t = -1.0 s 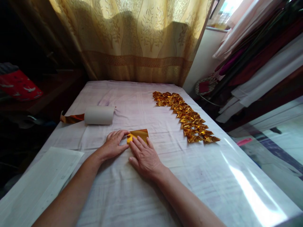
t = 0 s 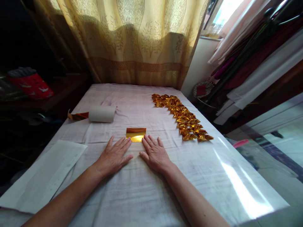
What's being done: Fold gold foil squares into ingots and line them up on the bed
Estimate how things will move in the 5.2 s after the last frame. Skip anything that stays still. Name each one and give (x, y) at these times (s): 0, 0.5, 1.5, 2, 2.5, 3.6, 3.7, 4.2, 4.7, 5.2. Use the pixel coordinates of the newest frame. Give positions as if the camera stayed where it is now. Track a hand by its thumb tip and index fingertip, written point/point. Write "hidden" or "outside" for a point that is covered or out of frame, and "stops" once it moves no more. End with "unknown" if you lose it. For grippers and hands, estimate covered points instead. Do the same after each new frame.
gold foil sheet with white backing: (136, 135) (136, 137) (137, 144) (138, 146) (138, 144) stops
left hand: (132, 156)/(133, 142) (125, 155)/(125, 148) (133, 151)/(135, 139) (134, 154)/(135, 151) (132, 149)/(133, 149) (130, 145)/(127, 150) (130, 145)/(127, 150) (144, 163)/(146, 150) (144, 166)/(146, 149) (144, 166)/(145, 150)
right hand: (140, 152)/(142, 139) (142, 151)/(141, 140) (140, 152)/(139, 140) (145, 153)/(144, 141) (146, 149)/(144, 149) (147, 143)/(150, 147) (147, 143)/(150, 147) (147, 143)/(149, 146) (148, 143)/(149, 146) (148, 143)/(148, 142)

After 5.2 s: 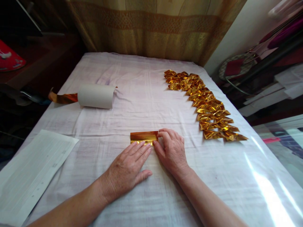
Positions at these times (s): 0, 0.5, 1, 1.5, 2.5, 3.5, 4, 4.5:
left hand: (150, 171)/(153, 149) (150, 171)/(153, 149) (151, 171)/(151, 149) (149, 170)/(149, 147) (134, 166)/(135, 147) (134, 147)/(133, 148) (139, 153)/(141, 146) (147, 160)/(145, 155)
right hand: (156, 140)/(157, 139) (156, 140)/(155, 140) (154, 152)/(151, 139) (151, 156)/(151, 139) (138, 164)/(136, 144) (158, 143)/(156, 137) (159, 145)/(157, 135) (153, 156)/(144, 142)

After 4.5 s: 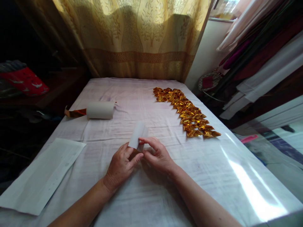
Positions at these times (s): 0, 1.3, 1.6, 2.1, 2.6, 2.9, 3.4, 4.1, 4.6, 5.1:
gold foil sheet with white backing: (138, 136) (139, 142) (139, 142) (139, 142) (139, 141) (138, 140) (139, 140) (139, 142) (137, 141) (141, 150)
left hand: (141, 153)/(140, 151) (132, 152)/(133, 152) (132, 150)/(132, 151) (132, 149)/(130, 152) (133, 150)/(139, 147) (133, 151)/(139, 147) (141, 156)/(145, 147) (132, 153)/(133, 151) (133, 150)/(133, 149) (134, 146)/(129, 134)
right hand: (146, 151)/(138, 140) (146, 150)/(143, 150) (148, 145)/(147, 140) (151, 144)/(148, 136) (151, 144)/(149, 141) (144, 155)/(139, 148) (152, 157)/(149, 144) (152, 152)/(148, 144) (152, 149)/(151, 136) (155, 144)/(152, 148)

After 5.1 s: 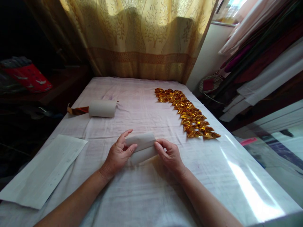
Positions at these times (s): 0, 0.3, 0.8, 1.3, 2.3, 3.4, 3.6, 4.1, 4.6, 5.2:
left hand: (135, 144)/(130, 132) (137, 150)/(139, 138) (144, 161)/(144, 148) (139, 154)/(142, 154) (147, 167)/(149, 153) (147, 165)/(149, 152) (147, 166)/(149, 152) (147, 166)/(148, 152) (149, 167)/(150, 152) (132, 170)/(135, 157)
right hand: (156, 143)/(153, 146) (156, 141)/(154, 144) (156, 157)/(152, 145) (153, 150)/(150, 151) (151, 143)/(151, 146) (152, 143)/(151, 144) (152, 143)/(151, 144) (152, 147)/(151, 144) (155, 146)/(150, 144) (155, 146)/(150, 144)

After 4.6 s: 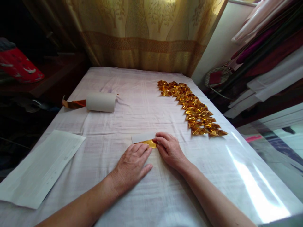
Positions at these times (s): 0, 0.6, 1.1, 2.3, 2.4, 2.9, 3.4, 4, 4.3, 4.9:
left hand: (151, 165)/(152, 150) (133, 168)/(137, 154) (140, 159)/(142, 147) (140, 145)/(140, 143) (139, 143)/(139, 143) (138, 140)/(137, 143) (138, 140)/(136, 142) (137, 141)/(135, 141) (137, 140)/(136, 141) (132, 140)/(138, 140)
right hand: (158, 143)/(153, 141) (158, 144)/(152, 141) (157, 141)/(153, 138) (145, 142)/(144, 144) (146, 142)/(144, 144) (144, 141)/(144, 145) (146, 140)/(146, 143) (143, 141)/(145, 144) (143, 142)/(146, 144) (148, 142)/(147, 145)

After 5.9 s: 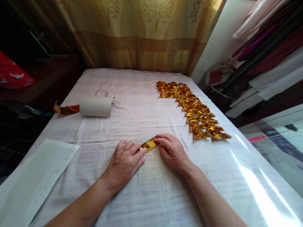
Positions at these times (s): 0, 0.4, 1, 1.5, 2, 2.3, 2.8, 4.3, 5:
gold foil sheet with white backing: (147, 144) (146, 147) (142, 147) stops
left hand: (143, 157)/(146, 151) (141, 153)/(140, 151) (140, 154)/(142, 150) (141, 153)/(139, 152) (143, 154)/(140, 152) (142, 153)/(139, 152) (142, 152)/(139, 152) (140, 153)/(139, 151) (139, 153)/(141, 150)
right hand: (161, 144)/(154, 141) (156, 151)/(149, 147) (147, 153)/(144, 154) (148, 154)/(147, 155) (148, 151)/(150, 154) (149, 151)/(150, 155) (148, 151)/(148, 152) (144, 149)/(147, 149) (148, 153)/(143, 150)

